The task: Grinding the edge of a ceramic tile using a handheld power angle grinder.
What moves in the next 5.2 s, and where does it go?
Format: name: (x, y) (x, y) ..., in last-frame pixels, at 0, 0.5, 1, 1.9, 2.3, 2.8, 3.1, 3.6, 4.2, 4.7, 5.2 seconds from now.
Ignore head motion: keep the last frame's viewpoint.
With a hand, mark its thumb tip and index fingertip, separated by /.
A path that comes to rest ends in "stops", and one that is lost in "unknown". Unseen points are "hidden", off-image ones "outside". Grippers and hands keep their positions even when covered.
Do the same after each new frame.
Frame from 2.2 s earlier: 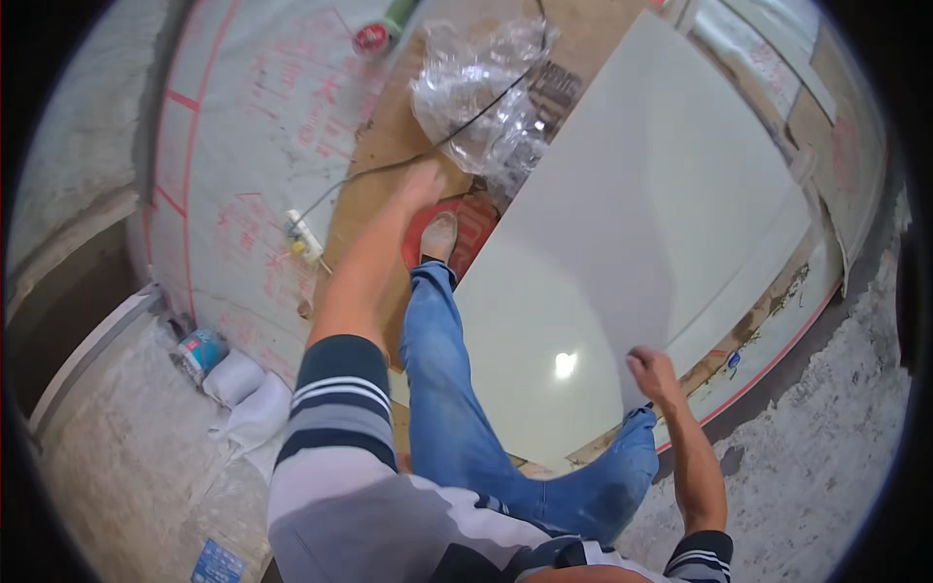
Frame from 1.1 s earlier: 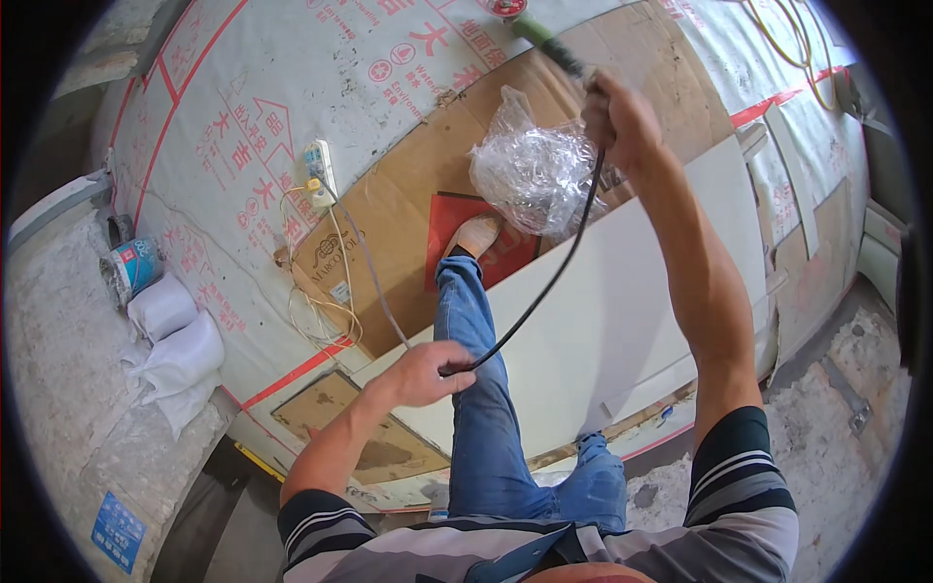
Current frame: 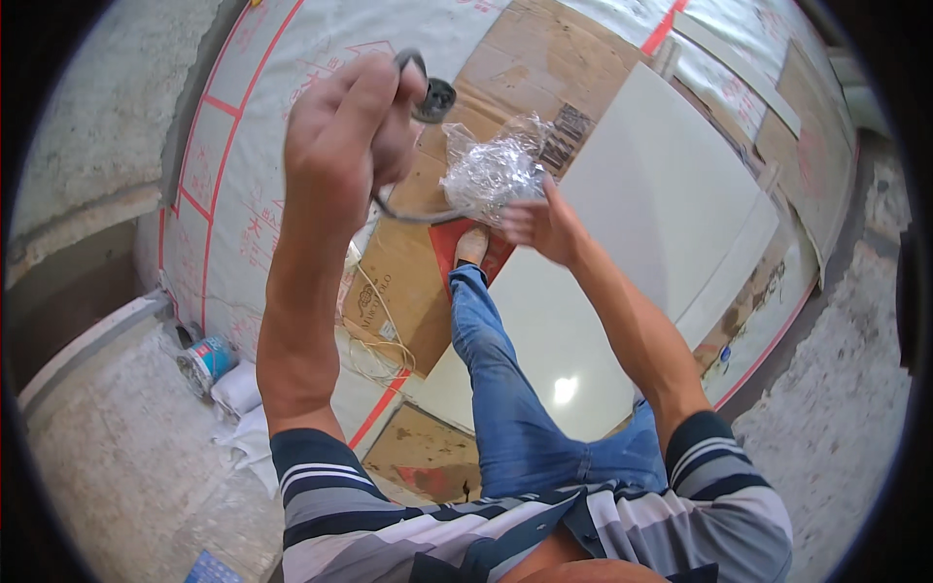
green corded angle grinder: (426, 96) (734, 413) (774, 451) (737, 430) (731, 427) (725, 415) (718, 406) (709, 392) (707, 392) (708, 388) (711, 385)
left hand: (377, 54)/(419, 92) (636, 503)/(629, 502) (699, 452)/(685, 427) (643, 454)/(669, 436) (633, 455)/(666, 439) (670, 312)/(701, 284) (671, 318)/(703, 284) unknown
right hand: (548, 175)/(508, 206) (638, 317)/(620, 319) (725, 437)/(730, 397) (677, 419)/(664, 412) (667, 424)/(661, 415) (685, 418)/(682, 410) (678, 412)/(678, 403) (671, 403)/(671, 396) stops

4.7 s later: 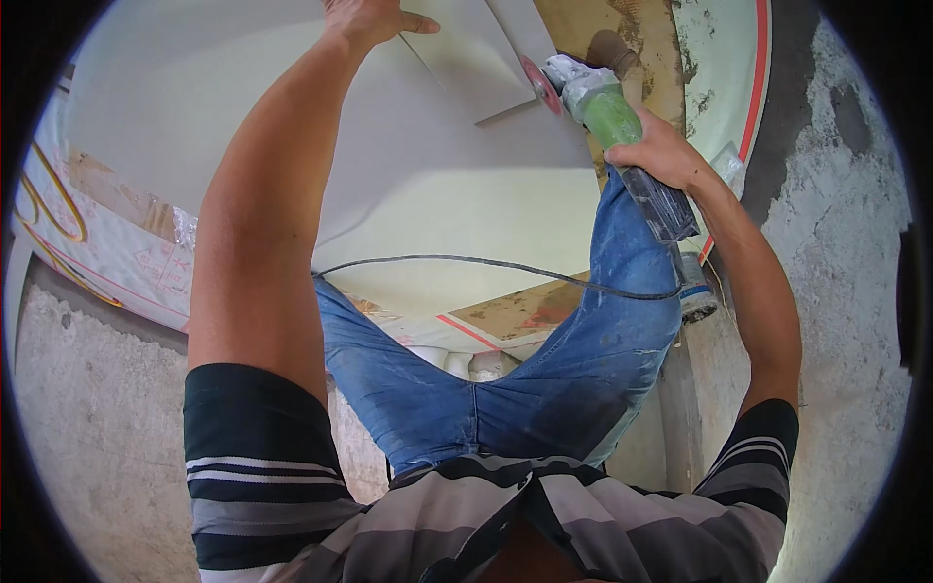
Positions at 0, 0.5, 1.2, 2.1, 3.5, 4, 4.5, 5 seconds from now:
green corded angle grinder: (614, 121) (614, 111) (597, 33) hidden hidden hidden hidden hidden
right hand: (611, 152)/(615, 126) (614, 144)/(615, 119) (599, 61)/(596, 45) unknown

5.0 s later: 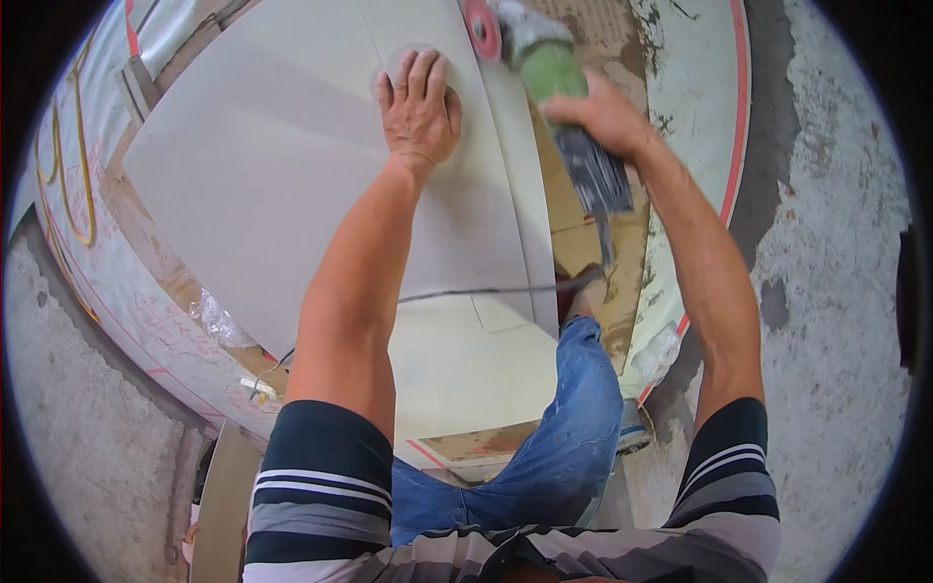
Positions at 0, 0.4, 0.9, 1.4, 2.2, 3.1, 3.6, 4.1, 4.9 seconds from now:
green corded angle grinder: (555, 82) (600, 337) (573, 373) (566, 375) (556, 365) (549, 361) (552, 362) (546, 360) (539, 363)
narrow ceramic tile strip: (452, 124) (452, 124) (452, 124) (465, 189) (431, 229) stops
left hand: (450, 93)/(445, 58) (439, 76)/(423, 38) (474, 216)/(472, 170) (510, 214)/(456, 189) (527, 361)/(512, 353) (547, 407)/(537, 378) (547, 405)/(536, 375) (543, 406)/(533, 378) (534, 412)/(522, 379)
right hand: (546, 105)/(547, 94) (586, 365)/(597, 333) (571, 385)/(558, 379) (563, 387)/(550, 379) (552, 370)/(535, 370) (544, 362)/(530, 361) unknown

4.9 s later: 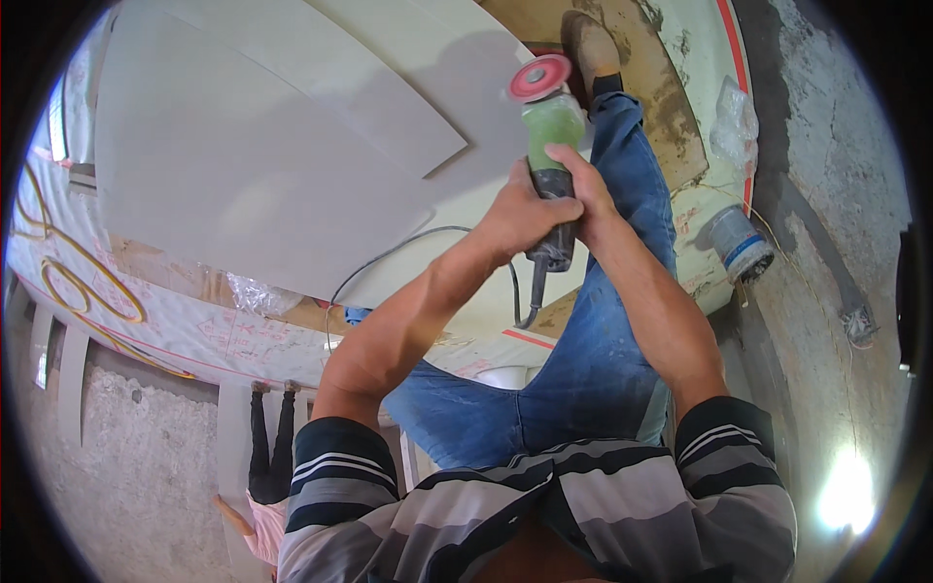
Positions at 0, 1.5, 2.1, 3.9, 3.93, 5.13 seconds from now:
green corded angle grinder: (553, 137) (534, 91) (406, 33) hidden hidden hidden
left hand: (576, 204)/(546, 171) (512, 96)/(544, 100) (420, 23)/(394, 19) (253, 152)/(222, 150) (253, 152)/(222, 150) unknown
right hand: (549, 146)/(534, 158) (591, 113)/(516, 120) (455, 123)/(476, 77) outside outside outside

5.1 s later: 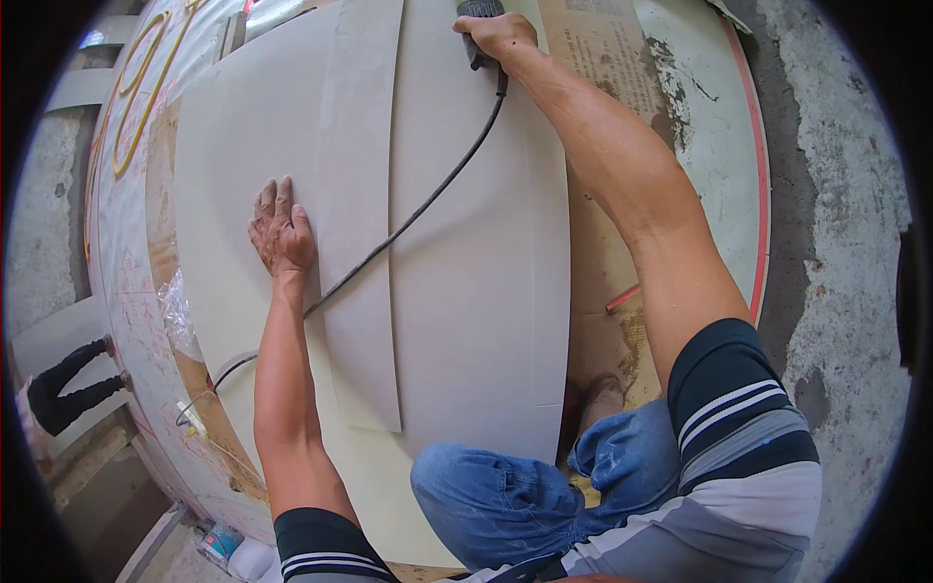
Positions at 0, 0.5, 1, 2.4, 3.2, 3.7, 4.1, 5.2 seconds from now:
right hand: (455, 27)/(483, 40) (460, 24)/(475, 37) (454, 34)/(478, 49) (452, 32)/(473, 48) (457, 41)/(479, 52) (456, 44)/(476, 55) (457, 49)/(479, 60) (459, 56)/(481, 66)

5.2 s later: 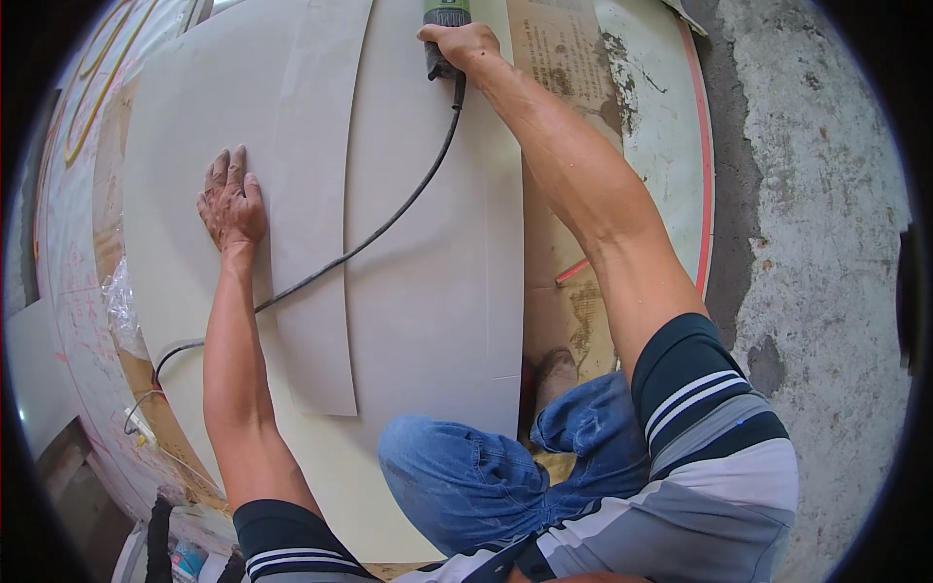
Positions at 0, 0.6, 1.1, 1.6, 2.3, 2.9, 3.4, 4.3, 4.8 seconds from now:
green corded angle grinder: (445, 12) (445, 14) (446, 16) (446, 17) (444, 22) (446, 23) (446, 26) stops
right hand: (421, 37)/(440, 48) (420, 42)/(439, 52) (420, 45)/(440, 55) (420, 49)/(438, 61) (419, 57)/(438, 72) (423, 60)/(439, 74) (422, 68)/(439, 82) (421, 74)/(439, 88) (420, 78)/(437, 90)

